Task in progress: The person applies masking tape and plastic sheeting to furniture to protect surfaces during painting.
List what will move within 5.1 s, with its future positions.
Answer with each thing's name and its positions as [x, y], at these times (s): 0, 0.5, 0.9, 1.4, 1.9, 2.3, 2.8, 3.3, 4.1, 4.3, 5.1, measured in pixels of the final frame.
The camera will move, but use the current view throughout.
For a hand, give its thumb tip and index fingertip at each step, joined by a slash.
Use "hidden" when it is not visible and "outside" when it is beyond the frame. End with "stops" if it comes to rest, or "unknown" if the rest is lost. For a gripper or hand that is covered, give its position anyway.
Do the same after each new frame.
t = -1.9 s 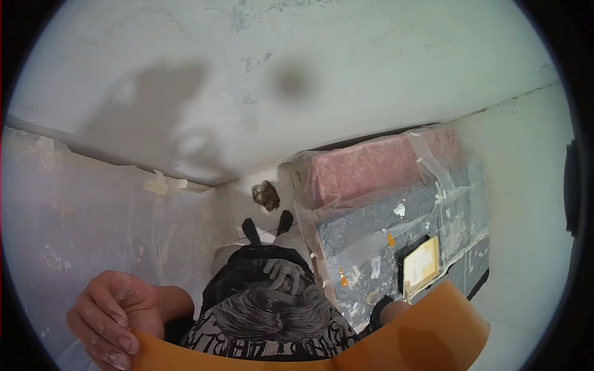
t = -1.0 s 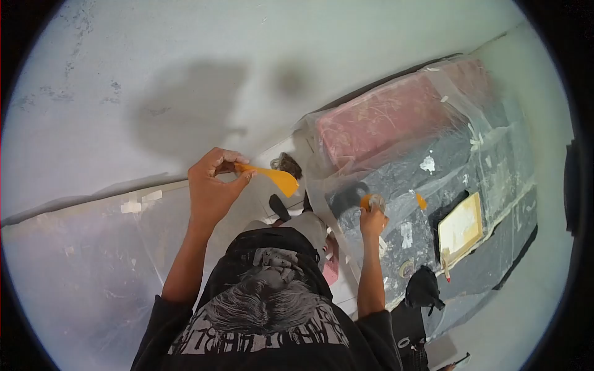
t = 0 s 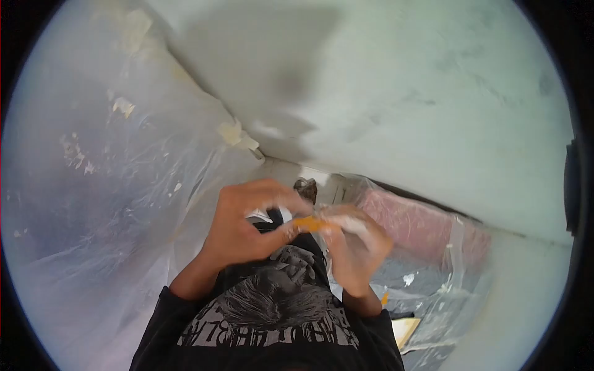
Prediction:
long strip of orange tape: [310, 224] [322, 283] [350, 259] [282, 203] [241, 167] [228, 188] [260, 179] [264, 179] [274, 196] [244, 191] [264, 190]
small piece of orange tape: hidden hidden hidden hidden [204, 152] [157, 148] [206, 287] [200, 194] hidden hidden hidden
left hand: [296, 228]/[303, 198] [321, 352]/[331, 351] [344, 323]/[336, 323] [378, 348]/[389, 333] [213, 166]/[190, 146] [195, 182]/[151, 157] [160, 302]/[171, 249] [153, 226]/[186, 212] [146, 291]/[189, 257] [227, 235]/[212, 183] [327, 334]/[337, 306]
right hand: [324, 224]/[325, 218] [350, 278]/[353, 266] [363, 244]/[365, 226] [355, 260]/[358, 241] [254, 173]/[254, 137] [245, 180]/[254, 153] [270, 160]/[283, 121] [275, 147]/[281, 100] [289, 171]/[305, 126] [254, 183]/[263, 150] [273, 193]/[287, 163]

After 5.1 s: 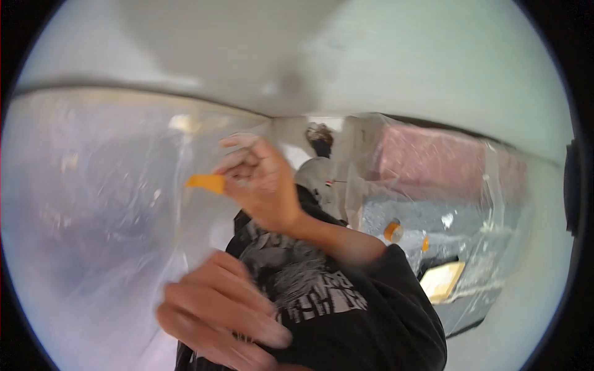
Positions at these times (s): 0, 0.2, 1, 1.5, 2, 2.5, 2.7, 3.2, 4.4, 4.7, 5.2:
long strip of orange tape: [208, 183] [209, 186] [197, 170] [202, 166] [209, 170] [223, 177] [226, 177] [290, 130] outside [213, 369] [212, 307]
small piece of orange tape: hidden hidden hidden hidden [174, 254] [180, 242] [183, 236] [193, 220] hidden hidden hidden
left hand: outside/[254, 344] outside [143, 224]/[119, 196] [173, 201]/[140, 172] [139, 233]/[158, 248] outside outside [117, 194]/[124, 180] outside outside [148, 195]/[158, 192]
right hand: [220, 181]/[225, 141] [220, 183]/[224, 144] [207, 167]/[210, 129] [211, 165]/[215, 120] [217, 168]/[231, 123] [230, 177]/[249, 124] [236, 175]/[255, 124] [301, 134]/[345, 83] outside outside [205, 232]/[181, 212]

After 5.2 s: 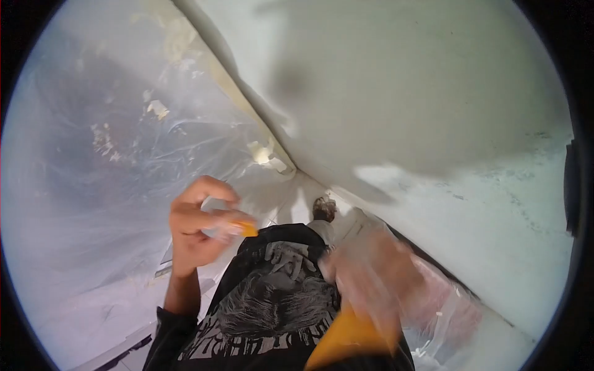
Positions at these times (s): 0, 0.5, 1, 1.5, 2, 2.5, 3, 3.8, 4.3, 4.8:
long strip of orange tape: [347, 339] [192, 134] [219, 122] [218, 120] [212, 81] [190, 49] [193, 49] [188, 44] [193, 49] [177, 45]
small piece of orange tape: [247, 228] [150, 123] [188, 101] [203, 87] hidden hidden hidden hidden hidden [259, 191]
left hand: [244, 228]/[246, 226] [161, 122]/[159, 108] [184, 107]/[187, 100] [194, 91]/[196, 82] [221, 114]/[219, 107] [243, 113]/[238, 78] [245, 108]/[239, 67] [268, 137]/[273, 125] [267, 196]/[268, 182] [263, 196]/[268, 194]
right hand: [349, 312]/[346, 302] [188, 123]/[191, 116] [220, 111]/[223, 105] [222, 124]/[225, 117] [223, 82]/[232, 68] [191, 46]/[206, 34] [187, 57]/[202, 49] [177, 53]/[195, 30] [183, 64]/[202, 39] [270, 203]/[271, 195]

